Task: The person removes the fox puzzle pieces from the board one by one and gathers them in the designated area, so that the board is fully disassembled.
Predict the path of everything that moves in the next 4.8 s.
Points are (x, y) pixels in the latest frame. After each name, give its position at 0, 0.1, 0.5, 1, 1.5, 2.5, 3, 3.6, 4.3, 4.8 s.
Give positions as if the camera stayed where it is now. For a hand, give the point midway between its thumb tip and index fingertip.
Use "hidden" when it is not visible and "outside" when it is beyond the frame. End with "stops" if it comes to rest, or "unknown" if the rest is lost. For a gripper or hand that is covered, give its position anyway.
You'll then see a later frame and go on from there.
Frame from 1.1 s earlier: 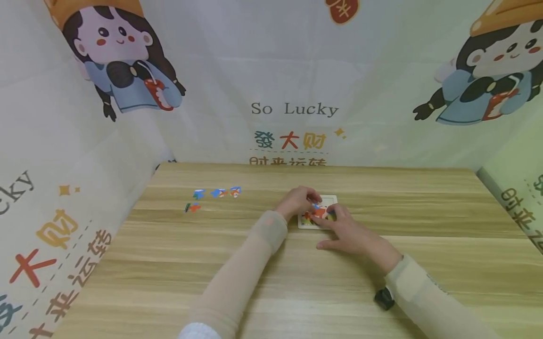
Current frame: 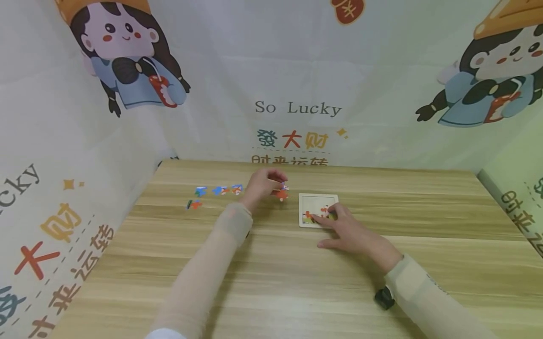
orange puzzle piece with blue and white tip: (282, 194) (276, 194) (240, 198) (215, 205) stops
left hand: (277, 182) (272, 182) (236, 187) (214, 194) (212, 195) (254, 178) (290, 190) (314, 201) stops

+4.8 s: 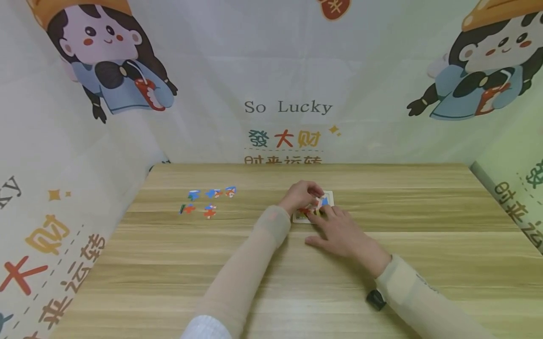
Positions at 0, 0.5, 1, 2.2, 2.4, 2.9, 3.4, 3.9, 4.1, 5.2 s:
blue, white and orange puzzle piece: (322, 202) (322, 201) (324, 196) (240, 201) (235, 206) (231, 207) stops
left hand: (310, 198) (312, 197) (314, 195) (237, 195) (232, 199) (226, 199) (226, 193) (252, 191) (268, 191) (291, 206)

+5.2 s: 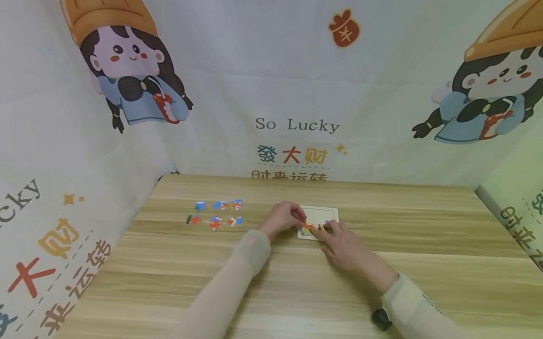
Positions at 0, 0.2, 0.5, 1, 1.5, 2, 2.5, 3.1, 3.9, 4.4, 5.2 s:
orange and green corner puzzle piece: (306, 229) (307, 229) (306, 230) (297, 225) (273, 221) (233, 219) (196, 229) (185, 235) stops
left hand: (297, 219) (299, 220) (299, 219) (290, 215) (268, 212) (231, 211) (199, 218) (187, 226) (186, 215) (218, 203) (295, 213)

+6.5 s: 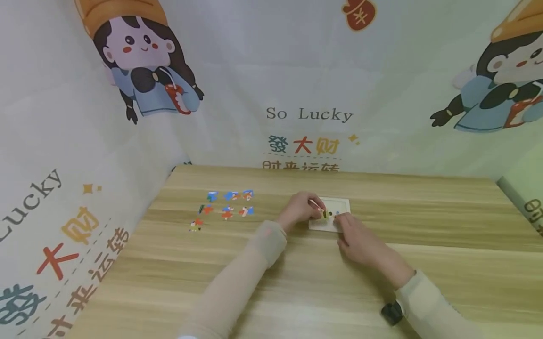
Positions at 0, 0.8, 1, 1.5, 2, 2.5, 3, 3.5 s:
green puzzle piece with dark fox legs: (326, 215) (262, 210) (244, 221) (231, 227) (227, 228) stops
yellow-green corner puzzle piece: (339, 218) (339, 218) (339, 218) (339, 218) (339, 218) (339, 219) (338, 213) (298, 216)
left hand: (312, 210) (256, 204) (238, 212) (225, 221) (270, 210) (324, 211) (325, 210) (296, 207)

